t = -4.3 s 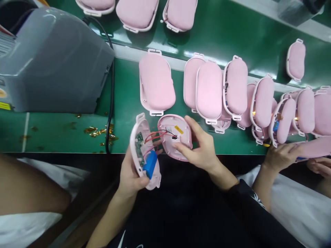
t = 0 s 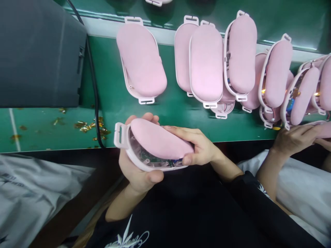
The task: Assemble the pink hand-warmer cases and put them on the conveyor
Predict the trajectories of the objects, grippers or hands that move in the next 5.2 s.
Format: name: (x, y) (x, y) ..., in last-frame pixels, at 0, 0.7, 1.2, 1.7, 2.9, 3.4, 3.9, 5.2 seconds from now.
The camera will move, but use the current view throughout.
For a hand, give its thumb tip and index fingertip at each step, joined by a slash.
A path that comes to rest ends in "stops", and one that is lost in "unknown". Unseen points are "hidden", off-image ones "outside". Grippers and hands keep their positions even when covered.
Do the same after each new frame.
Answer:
pink hand-warmer case: (155, 145) (134, 176) (166, 127) (161, 125) (161, 158) (142, 148) (129, 141) (137, 134)
right hand: (181, 171)/(164, 127) (174, 168)/(159, 130) (185, 133)/(179, 119) (180, 145)/(177, 124) (172, 168)/(160, 152) unknown

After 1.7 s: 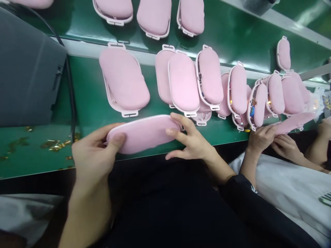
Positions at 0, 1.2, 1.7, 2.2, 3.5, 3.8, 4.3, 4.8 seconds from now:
pink hand-warmer case: (145, 134) (145, 164) (125, 158) (111, 154) (120, 144) (122, 147) (127, 152) (260, 44)
right hand: (165, 152)/(160, 132) (156, 173)/(143, 158) unknown

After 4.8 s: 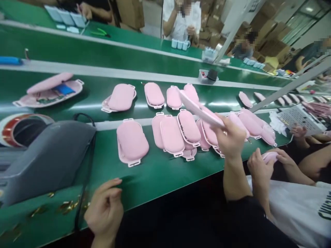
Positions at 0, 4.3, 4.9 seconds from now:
pink hand-warmer case: (191, 93) (141, 210) (158, 194)
left hand: (113, 193)/(117, 197) (111, 225)/(137, 213) (119, 215)/(139, 186)
right hand: (210, 117)/(211, 107) (159, 178)/(151, 171) (140, 186)/(138, 187)

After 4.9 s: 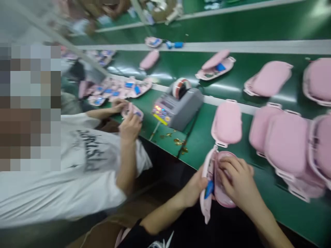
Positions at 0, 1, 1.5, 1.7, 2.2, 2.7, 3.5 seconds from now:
pink hand-warmer case: (217, 180) (209, 183) (214, 183) (226, 188) (220, 182) (219, 184) (209, 182)
left hand: (205, 180)/(215, 166) (195, 181)/(201, 175) unknown
right hand: (219, 168)/(217, 167) (210, 169)/(208, 168) (212, 169)/(209, 171) (225, 171)/(222, 176) (232, 174)/(230, 170) (225, 183)/(217, 183) (207, 167)/(202, 166)

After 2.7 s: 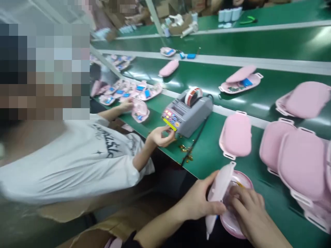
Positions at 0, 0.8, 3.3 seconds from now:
pink hand-warmer case: (228, 201) (216, 197) (222, 203)
right hand: (234, 201)/(225, 199) (215, 180)/(209, 178) (223, 175)/(222, 175)

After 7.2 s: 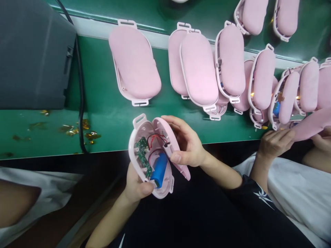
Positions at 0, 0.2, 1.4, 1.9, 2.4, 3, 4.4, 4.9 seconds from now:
pink hand-warmer case: (156, 155) (156, 155) (155, 158) (151, 161) (147, 146) (149, 143) (169, 152) (153, 145)
right hand: (159, 166)/(156, 117) (158, 164)/(155, 119) (168, 161)/(157, 143) (157, 156)/(142, 152) (176, 137)/(161, 133) (165, 152)/(155, 139) (167, 168)/(165, 160) (177, 162)/(175, 147)

